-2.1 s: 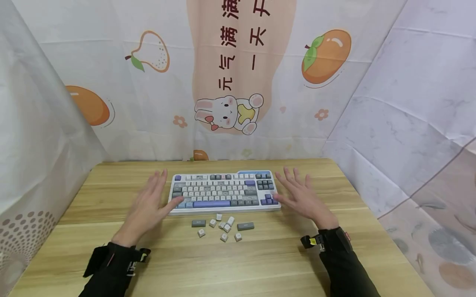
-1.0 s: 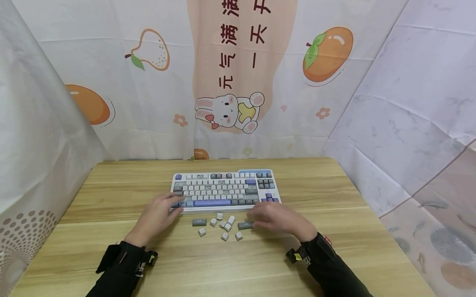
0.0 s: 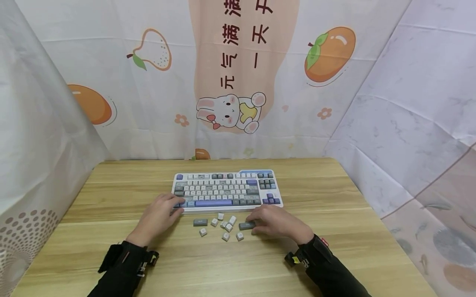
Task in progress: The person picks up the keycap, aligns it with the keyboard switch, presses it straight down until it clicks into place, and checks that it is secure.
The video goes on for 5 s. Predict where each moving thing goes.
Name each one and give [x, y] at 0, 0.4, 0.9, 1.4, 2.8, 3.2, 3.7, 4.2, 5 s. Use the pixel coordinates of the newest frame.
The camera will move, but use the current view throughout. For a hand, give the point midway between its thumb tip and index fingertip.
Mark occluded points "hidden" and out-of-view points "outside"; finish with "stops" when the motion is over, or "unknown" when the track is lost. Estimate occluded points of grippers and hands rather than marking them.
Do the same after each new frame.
long gray keycap: [247, 225] [247, 225] [246, 226] [246, 214] [253, 191] [252, 194] stops
right hand: [253, 231] [253, 230] [251, 231] [250, 217] [257, 195] stops

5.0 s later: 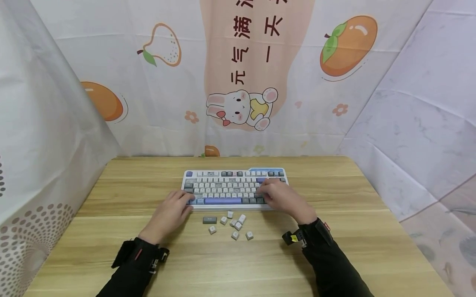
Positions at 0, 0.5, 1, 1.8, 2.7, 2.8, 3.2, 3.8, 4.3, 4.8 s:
right hand: [265, 195] [266, 198] [265, 199] [263, 201] [261, 204] [260, 204] [260, 205] [262, 203] stops

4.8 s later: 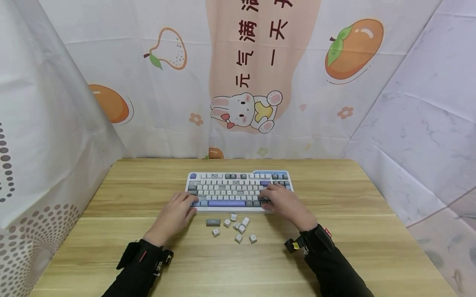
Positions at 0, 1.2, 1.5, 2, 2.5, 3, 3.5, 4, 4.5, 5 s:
wide white keycap: [245, 221] [245, 221] [246, 222] [246, 223] [247, 222] [247, 222] [247, 222] [247, 221] [247, 220] [253, 197]
right hand: [266, 204] [248, 225] [248, 227] [248, 228] [248, 228] [249, 228] [249, 228] [248, 227] [248, 225] [255, 202]

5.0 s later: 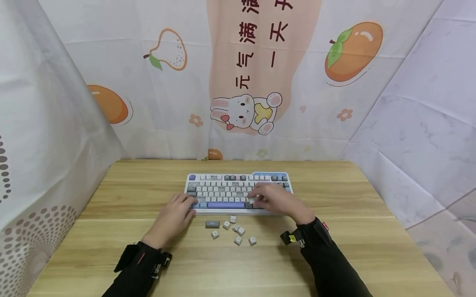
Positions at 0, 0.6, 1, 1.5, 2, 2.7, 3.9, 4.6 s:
wide white keycap: [252, 199] [264, 186] [268, 186] stops
right hand: [255, 204] [267, 189] [270, 189] [270, 189] stops

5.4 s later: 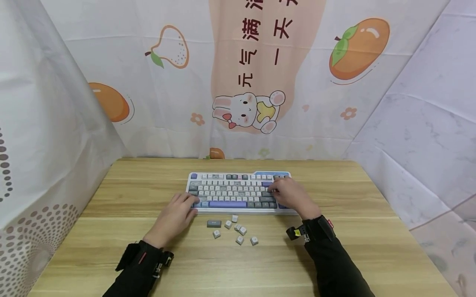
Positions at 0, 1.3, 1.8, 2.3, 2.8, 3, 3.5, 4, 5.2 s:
right hand: [275, 193] [271, 193] [260, 196] [248, 210] [241, 230] [241, 237] [241, 241] stops

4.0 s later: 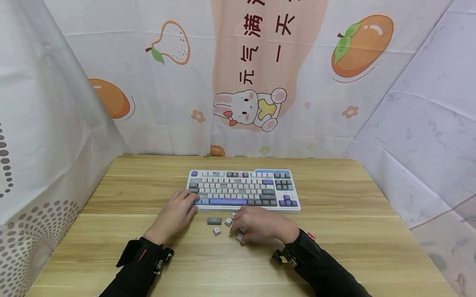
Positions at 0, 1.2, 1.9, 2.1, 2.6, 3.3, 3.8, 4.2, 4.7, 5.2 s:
small white keycap: [239, 237] [239, 236] [243, 188] stops
right hand: [240, 243] [239, 242] [246, 193] stops

